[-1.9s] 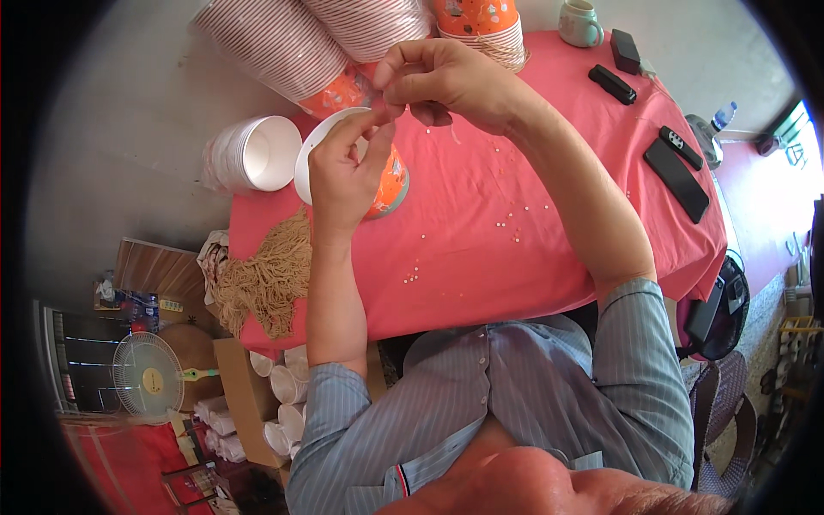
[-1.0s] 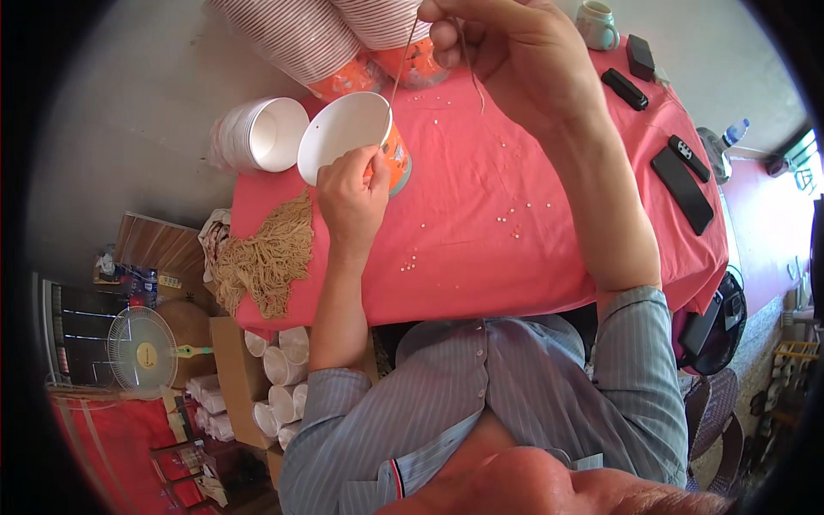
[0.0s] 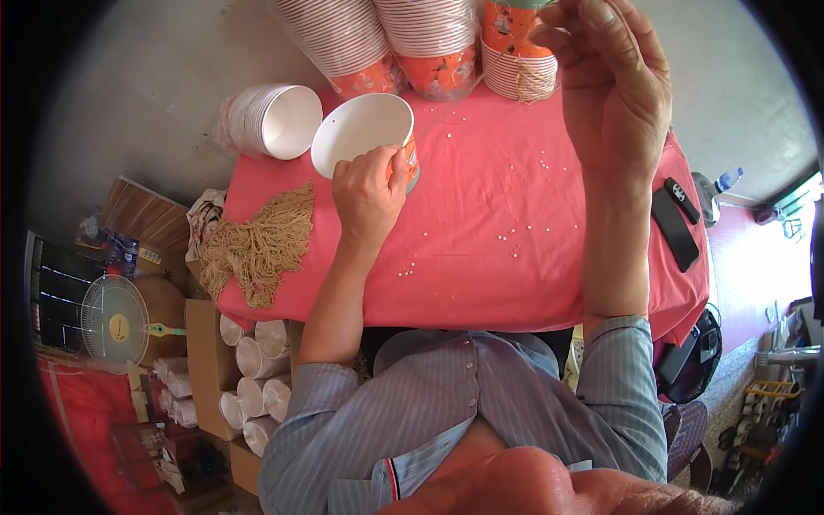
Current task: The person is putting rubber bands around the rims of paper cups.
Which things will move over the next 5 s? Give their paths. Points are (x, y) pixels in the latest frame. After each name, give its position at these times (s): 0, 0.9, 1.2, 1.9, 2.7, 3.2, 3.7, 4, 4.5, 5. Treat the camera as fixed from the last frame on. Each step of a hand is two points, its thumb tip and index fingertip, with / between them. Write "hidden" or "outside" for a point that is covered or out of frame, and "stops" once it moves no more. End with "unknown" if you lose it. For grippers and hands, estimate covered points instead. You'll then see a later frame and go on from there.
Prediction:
orange paper cup with white interior: (367, 142) (401, 168) (403, 165) (429, 144) (434, 146) (438, 145) (445, 140) (446, 138) (441, 137) (444, 172)
thin tan string: hidden (404, 112) (397, 133) (394, 166) (390, 170) (393, 169) (513, 143) (515, 137) (373, 144) (390, 149)
left hand: (402, 153)/(397, 154) (345, 134)/(349, 119) (355, 184)/(359, 146) (385, 200)/(373, 159) (388, 198)/(376, 162) (389, 198)/(380, 160) (393, 187)/(384, 148) (387, 172)/(380, 145) (337, 149)/(338, 144) (387, 122)/(388, 116)
right hand: (619, 21)/outside (422, 111)/(420, 106) (414, 131)/(410, 130) (412, 159)/(411, 162) (405, 167)/(405, 170) (410, 166)/(411, 169) (403, 163)/(408, 166) (406, 161)/(407, 163) (420, 142)/(413, 137) (378, 143)/(385, 149)

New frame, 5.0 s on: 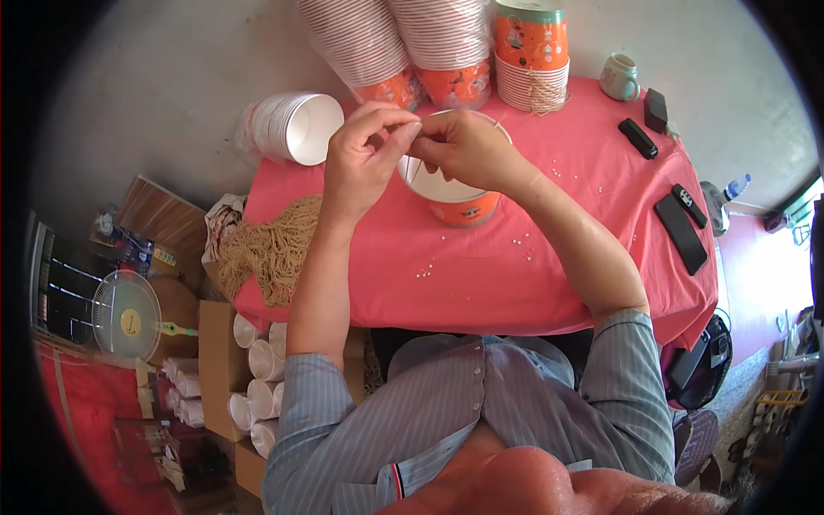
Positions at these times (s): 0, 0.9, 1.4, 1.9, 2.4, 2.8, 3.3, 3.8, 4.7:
thin tan string: (415, 152) (420, 119) (435, 169) (423, 163) (437, 125) (433, 141) (413, 144) (412, 143) (425, 144)
left hand: (413, 127)/(414, 121) (409, 145)/(411, 150) (418, 163)/(420, 172) (414, 157)/(421, 165) (421, 149)/(423, 157) (404, 136)/(409, 146) (412, 148)/(426, 152) (414, 150)/(424, 156) (409, 140)/(416, 152)
right hand: (404, 146)/(410, 153) (423, 131)/(414, 119) (442, 130)/(423, 114) (433, 165)/(435, 158) (460, 113)/(466, 117) (470, 129)/(470, 131) (421, 149)/(419, 154) (419, 137)/(414, 143) (442, 133)/(437, 128)

